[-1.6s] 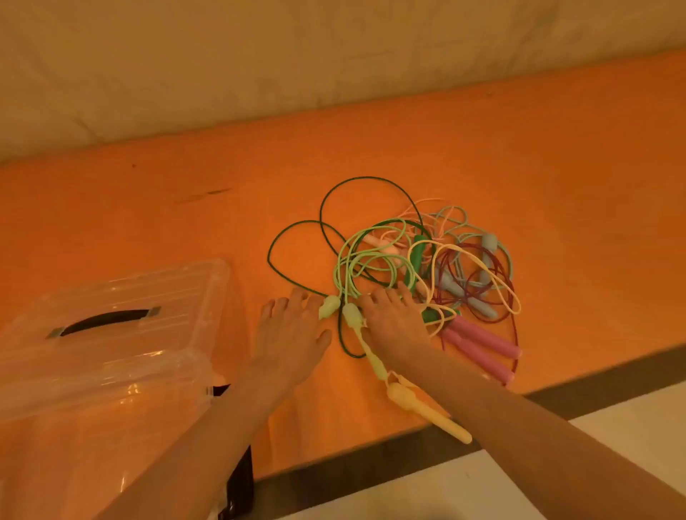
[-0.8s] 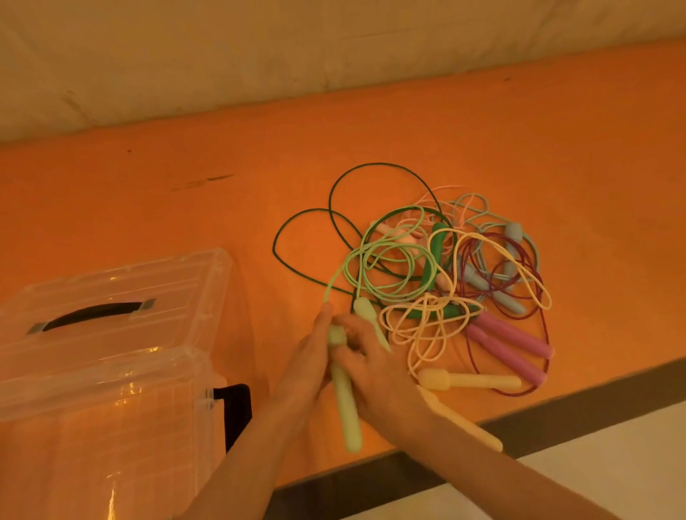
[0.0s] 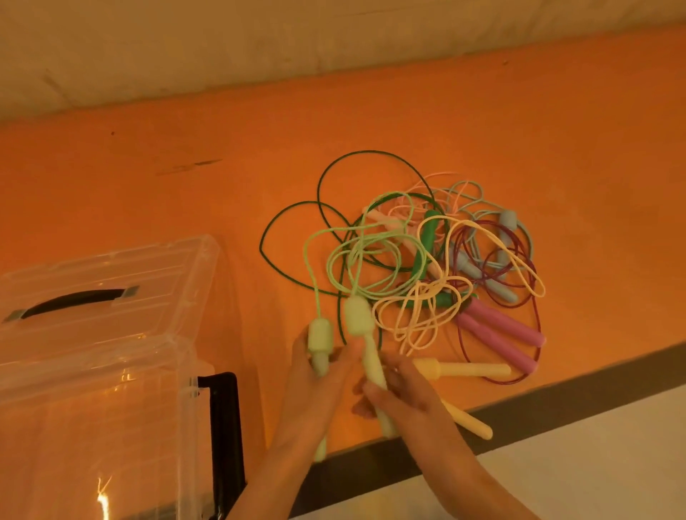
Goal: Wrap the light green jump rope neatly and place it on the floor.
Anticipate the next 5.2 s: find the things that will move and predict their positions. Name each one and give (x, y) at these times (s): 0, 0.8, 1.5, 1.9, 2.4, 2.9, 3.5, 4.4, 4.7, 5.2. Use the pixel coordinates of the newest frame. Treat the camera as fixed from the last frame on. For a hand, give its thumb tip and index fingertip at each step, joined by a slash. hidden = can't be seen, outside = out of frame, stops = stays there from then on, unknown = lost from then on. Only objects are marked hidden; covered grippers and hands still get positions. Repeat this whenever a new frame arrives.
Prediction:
light green jump rope: (354, 330) (352, 369) (323, 323) (307, 295) (320, 301) (385, 327) hidden hidden hidden hidden
left hand: (360, 342)/(329, 322) (419, 404)/(359, 357) unknown
right hand: (358, 388)/(359, 359) (350, 308)/(344, 278) unknown

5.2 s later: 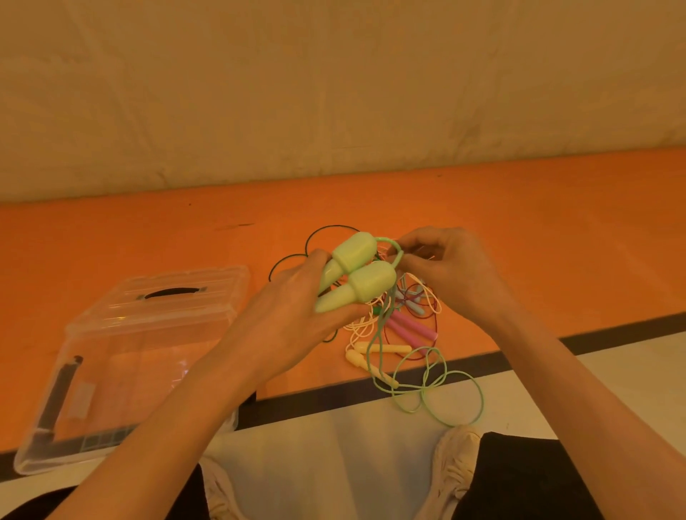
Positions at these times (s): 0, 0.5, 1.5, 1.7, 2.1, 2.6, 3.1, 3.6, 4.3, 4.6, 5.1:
light green jump rope: (356, 271) (366, 265) (365, 277) (368, 277) (369, 273) (370, 263) (373, 257) (361, 242) (351, 241) (360, 259) (358, 289)
left hand: (372, 306)/(338, 280) (386, 299)/(362, 281) (393, 299)/(354, 270) (395, 303)/(359, 278) (390, 300)/(354, 296) (387, 278)/(369, 280) (382, 273)/(366, 283) (365, 261)/(350, 272) (359, 263)/(340, 258) (343, 253)/(337, 270) (342, 259)/(340, 283)
right hand: (389, 256)/(384, 255) (391, 250)/(380, 245) (366, 240)/(361, 244) (375, 238)/(373, 242) (386, 229)/(385, 235) (394, 223)/(394, 230) (397, 219)/(396, 226) (409, 247)/(372, 250) (360, 292)/(360, 311) (371, 282)/(371, 312) (381, 252)/(390, 280)

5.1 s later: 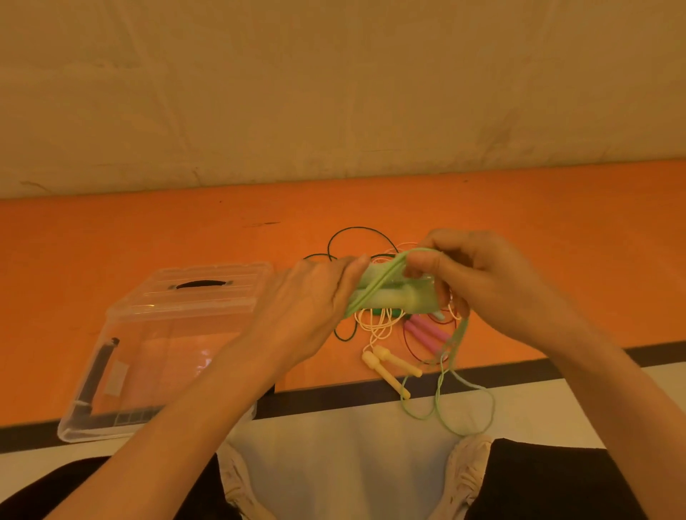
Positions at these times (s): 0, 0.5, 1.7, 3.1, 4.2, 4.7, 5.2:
light green jump rope: (381, 286) (362, 299) (391, 358) (313, 229) (332, 270) (359, 296) (362, 304)
left hand: (366, 257)/(363, 281) (365, 296)/(354, 275) (397, 382)/(378, 331) (325, 258)/(306, 258) (350, 290)/(341, 253) (350, 288)/(340, 269) (382, 333)/(368, 274)
right hand: (404, 251)/(412, 279) (438, 294)/(453, 294) (385, 238)/(389, 252) (399, 296)/(399, 307) (373, 349)/(372, 382) (385, 322)/(382, 356) (399, 297)/(379, 295)

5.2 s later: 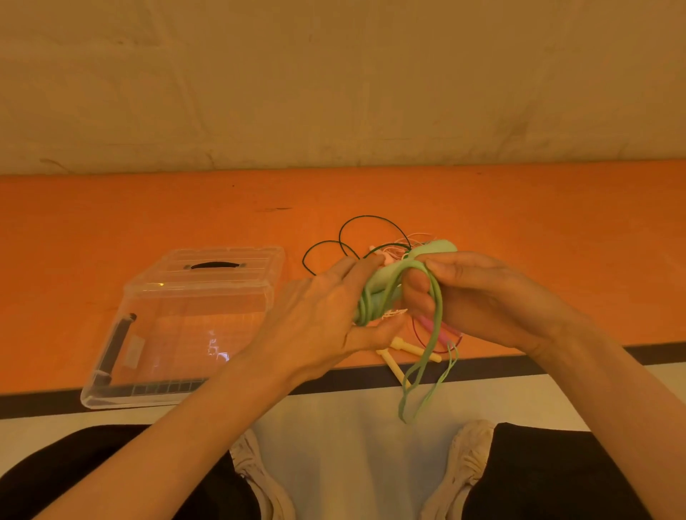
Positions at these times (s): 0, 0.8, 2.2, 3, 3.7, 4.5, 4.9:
light green jump rope: (386, 284) (327, 231) (399, 347) (368, 311) (382, 284) (362, 249) (379, 266)
left hand: (408, 310)/(391, 256) (333, 253)/(320, 214) (399, 381)/(404, 320) (367, 346)/(378, 303) (380, 332)/(382, 277) (370, 277)/(357, 243) (388, 322)/(371, 248)
right hand: (422, 279)/(401, 276) (427, 315)/(427, 283) (397, 227)/(398, 239) (436, 223)/(453, 244) (415, 228)/(435, 253) (428, 355)/(428, 375) (453, 326)/(458, 365)

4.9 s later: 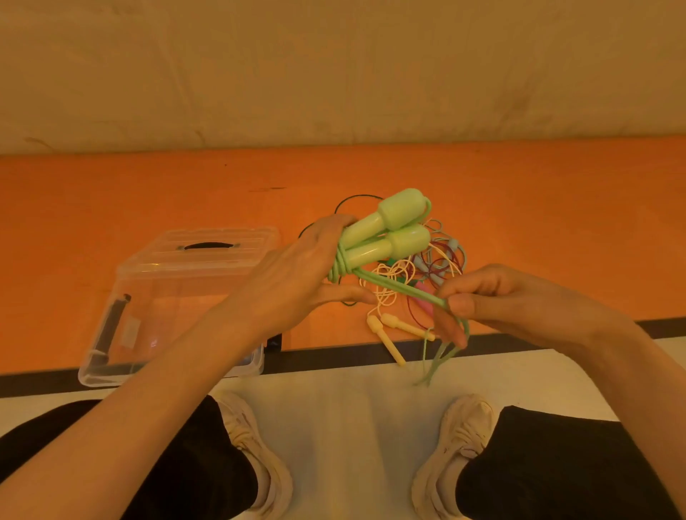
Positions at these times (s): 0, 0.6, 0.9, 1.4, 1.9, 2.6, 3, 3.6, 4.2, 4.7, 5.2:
light green jump rope: (368, 239) (331, 246) (358, 272) (380, 310) (397, 315) (358, 247) (344, 204) (359, 156) (360, 147) (339, 169) (379, 208)
left hand: (377, 296)/(361, 222) (325, 277)/(315, 236) (352, 291)/(351, 246) (384, 316)/(368, 297) (390, 317)/(400, 286) (367, 267)/(356, 245) (350, 224)/(339, 196) (369, 185)/(360, 118) (358, 193)/(353, 111) (341, 201)/(341, 131) (390, 221)/(389, 177)
right hand: (441, 298)/(446, 338) (497, 296)/(493, 306) (492, 185)/(482, 231) (431, 168)/(420, 189) (423, 184)/(417, 209) (403, 266)/(420, 288) (391, 268)/(400, 297) (404, 196)/(400, 245) (381, 219)/(391, 243) (481, 174)/(495, 174) (439, 66)/(439, 63)

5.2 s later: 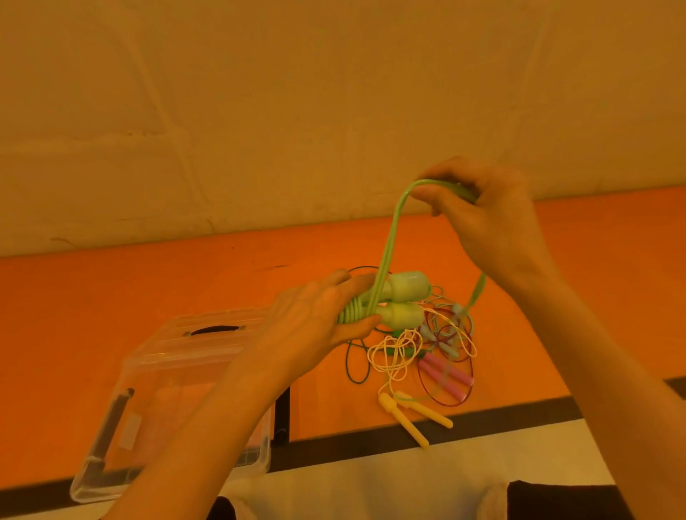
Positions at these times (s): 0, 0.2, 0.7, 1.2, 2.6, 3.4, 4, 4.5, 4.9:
light green jump rope: (375, 302) (389, 319) (386, 314) (338, 253) (322, 261) (365, 346) (387, 357) (325, 283) (313, 271)
left hand: (387, 313)/(382, 269) (396, 335)/(393, 279) (392, 339)/(396, 265) (353, 275)/(346, 243) (333, 288)/(307, 254) (373, 353)/(371, 321) (387, 377)/(405, 310) (351, 314)/(338, 265) (336, 286)/(313, 277)
right hand: (413, 185)/(412, 184) (400, 188)/(400, 189) (398, 216)/(398, 213) (424, 246)/(417, 252) (396, 320)/(375, 320) (406, 222)/(407, 225) (401, 238)/(403, 243) (427, 257)/(427, 274) (424, 332)/(415, 339)

